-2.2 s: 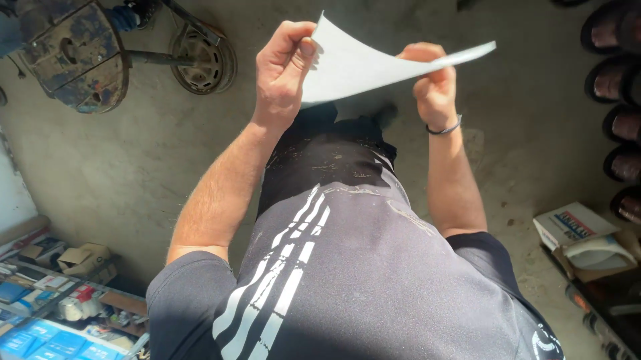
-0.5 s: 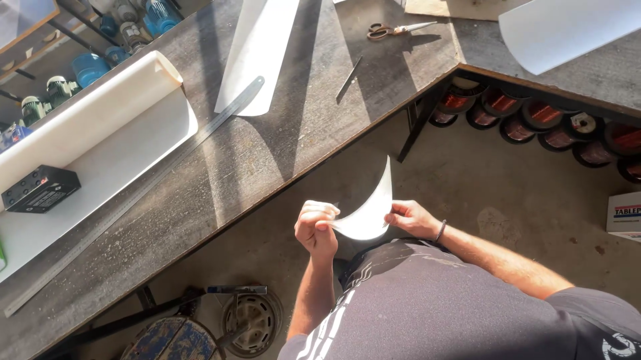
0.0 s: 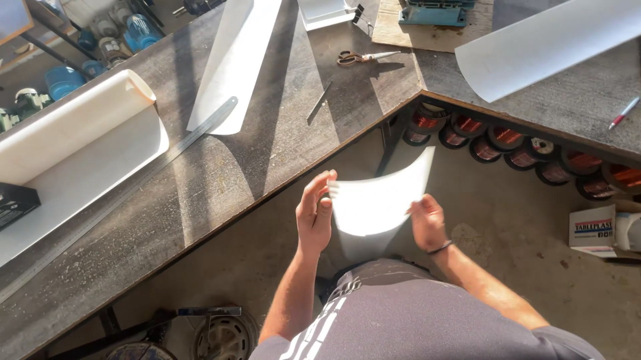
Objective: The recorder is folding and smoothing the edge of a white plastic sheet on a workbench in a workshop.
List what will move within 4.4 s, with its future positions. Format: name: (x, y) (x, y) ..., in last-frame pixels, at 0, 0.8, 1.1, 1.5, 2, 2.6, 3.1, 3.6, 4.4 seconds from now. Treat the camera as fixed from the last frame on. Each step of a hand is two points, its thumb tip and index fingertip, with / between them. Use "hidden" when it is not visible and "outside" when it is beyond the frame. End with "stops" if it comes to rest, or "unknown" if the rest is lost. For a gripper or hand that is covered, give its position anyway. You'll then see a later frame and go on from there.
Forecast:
long white plastic sheet: (376, 205) (215, 193) (220, 194) (232, 167) (235, 183) (240, 220) (248, 226) (250, 230) (253, 224)
left hand: (327, 199)/(328, 173) (181, 325)/(147, 318) (211, 311)/(203, 303) (220, 289)/(200, 280) (250, 269)/(218, 264) (253, 277)/(243, 275) (263, 276)/(253, 275) (265, 275)/(254, 272) (264, 275)/(256, 283)
right hand: (413, 200)/(419, 205) (209, 251)/(211, 244) (240, 237)/(242, 233) (239, 213)/(247, 201) (233, 251)/(221, 250) (258, 266)/(250, 265) (267, 265)/(262, 263) (267, 259)/(270, 262) (262, 265)/(261, 264)

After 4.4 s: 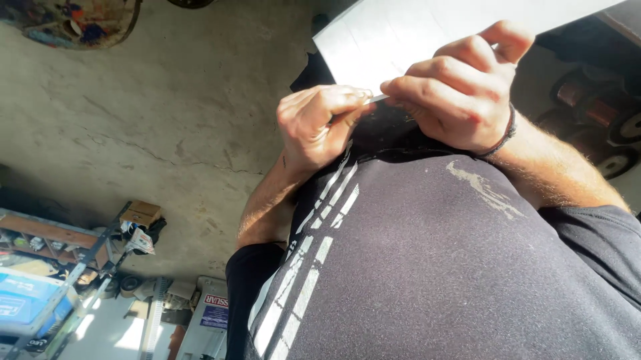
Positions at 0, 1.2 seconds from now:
long white plastic sheet: (461, 16) outside
left hand: (375, 103)/(360, 105) outside
right hand: (384, 80)/(384, 79) outside

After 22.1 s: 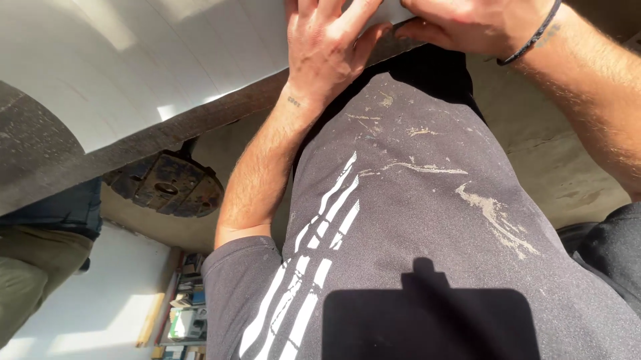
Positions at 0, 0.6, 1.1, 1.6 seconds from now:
long white plastic sheet: (230, 40) (235, 46) (239, 32) (264, 16)
left hand: (382, 28)/outside (380, 25)/(378, 12) (378, 23)/(374, 1) (432, 6)/outside

